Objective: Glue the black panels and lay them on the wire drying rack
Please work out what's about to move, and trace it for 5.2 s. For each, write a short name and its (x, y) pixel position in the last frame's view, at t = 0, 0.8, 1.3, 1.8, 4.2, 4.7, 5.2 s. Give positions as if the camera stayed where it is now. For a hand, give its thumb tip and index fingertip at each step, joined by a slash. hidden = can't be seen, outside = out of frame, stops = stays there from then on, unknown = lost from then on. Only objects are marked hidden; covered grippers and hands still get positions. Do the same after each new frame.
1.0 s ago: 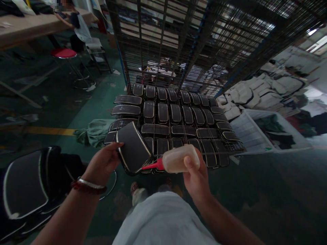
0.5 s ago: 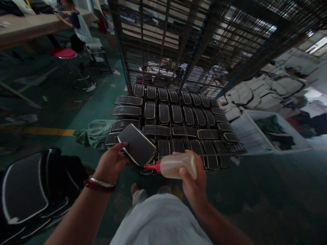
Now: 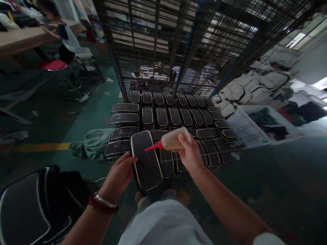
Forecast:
glue bottle with red nozzle: (173, 140) (168, 161) (242, 159) (273, 154) hidden hidden (197, 149)
black panel with white edging: (146, 161) (141, 161) (190, 143) (213, 134) (184, 136) stops
black panel with white edging and corner spot: (23, 208) (23, 208) (23, 208) (23, 208) (23, 208) (23, 208) (14, 223)
left hand: (141, 159)/(142, 150) (134, 158)/(134, 150) unknown
right hand: (180, 134)/(179, 133) (177, 152)/(176, 146) (248, 155)/(244, 157) (279, 154)/(275, 153) unknown

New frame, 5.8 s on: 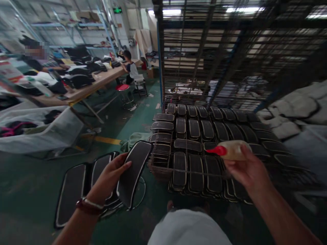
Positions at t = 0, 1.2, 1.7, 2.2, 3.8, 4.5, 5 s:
glue bottle with red nozzle: (231, 150) (237, 140) (235, 144) (239, 152) (226, 164) (226, 173) (241, 170)
black panel with white edging and corner spot: (133, 173) hidden hidden (172, 184) (174, 170) (168, 161) (167, 156)
right hand: (236, 146)/(234, 143) (247, 133)/(238, 130) (242, 139)/(234, 133) (247, 147)/(239, 139) (234, 161)/(230, 148) (236, 177)/(232, 155) (254, 176)/(256, 155)

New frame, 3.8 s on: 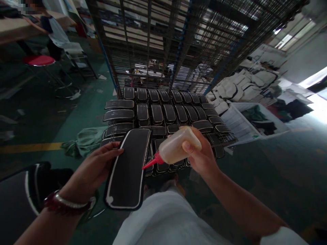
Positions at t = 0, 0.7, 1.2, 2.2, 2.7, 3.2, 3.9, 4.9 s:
glue bottle with red nozzle: (177, 147) (176, 158) (188, 150) (172, 158) (148, 160) (169, 156) (192, 122) (193, 133)
black panel with white edging and corner spot: (129, 167) (121, 158) (121, 153) (121, 145) (132, 146) (147, 148) (129, 165) (132, 171)
left hand: (126, 153)/(125, 145) (112, 150)/(108, 145) unknown
right hand: (183, 143)/(181, 131) (183, 159)/(182, 137) (197, 154)/(200, 133) (182, 151)/(178, 144) (160, 151)/(152, 149) (173, 143)/(165, 145) (202, 115)/(193, 106) (202, 127)/(198, 125)

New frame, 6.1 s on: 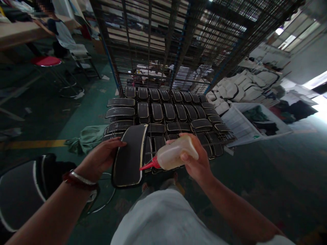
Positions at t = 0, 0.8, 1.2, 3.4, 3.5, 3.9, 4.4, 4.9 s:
glue bottle with red nozzle: (175, 154) (168, 131) (166, 140) (242, 157) (242, 157) (241, 157) (241, 158) (238, 151)
black panel with white edging and corner spot: (130, 155) (138, 153) (139, 154) (175, 122) (175, 123) (173, 124) (175, 123) (178, 122)
left hand: (128, 146)/(128, 138) (134, 148)/(135, 139) (134, 150)/(136, 140) (182, 118)/(180, 118) unknown
right hand: (182, 153)/(180, 136) (174, 125)/(173, 124) (168, 137)/(169, 127) (245, 156)/(245, 154) (245, 157)/(244, 154) (244, 157)/(243, 154) (243, 158)/(242, 155) (240, 151)/(239, 149)

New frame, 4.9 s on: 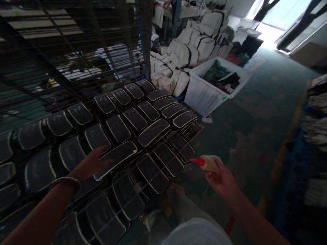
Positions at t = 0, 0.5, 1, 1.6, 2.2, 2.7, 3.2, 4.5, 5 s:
glue bottle with red nozzle: (210, 163) (213, 163) (213, 164) (212, 164) (186, 166) (132, 208) (215, 188) (232, 169) (232, 168)
black panel with white edging: (154, 133) (154, 133) (154, 133) (154, 133) (154, 133) (154, 133) (154, 133) hidden (161, 127)
left hand: (111, 158)/(109, 146) (121, 164)/(117, 143) (122, 163)/(119, 142) (125, 164)/(120, 142) unknown
right hand: (212, 160)/(210, 158) (215, 160)/(213, 158) (216, 161)/(213, 158) (215, 160)/(213, 158) (187, 165)/(183, 160) (139, 200)/(137, 195) (222, 185)/(220, 183) (236, 168)/(236, 166) (235, 167)/(235, 165)

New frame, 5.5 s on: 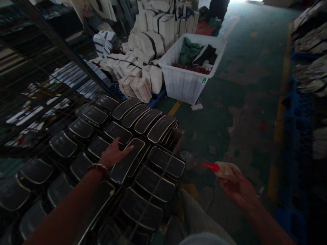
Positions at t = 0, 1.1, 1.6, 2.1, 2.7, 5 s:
glue bottle with red nozzle: (225, 171) (221, 171) (220, 170) (221, 171) (213, 169) outside
left hand: (132, 146)/(120, 138) (136, 162)/(126, 144) (136, 161)/(126, 144) (139, 161)/(126, 143) (99, 218)/(85, 197) unknown
right hand: (228, 169)/(227, 165) (224, 168)/(222, 165) (223, 167)/(221, 165) (224, 168)/(221, 165) (215, 165)/(214, 162) outside

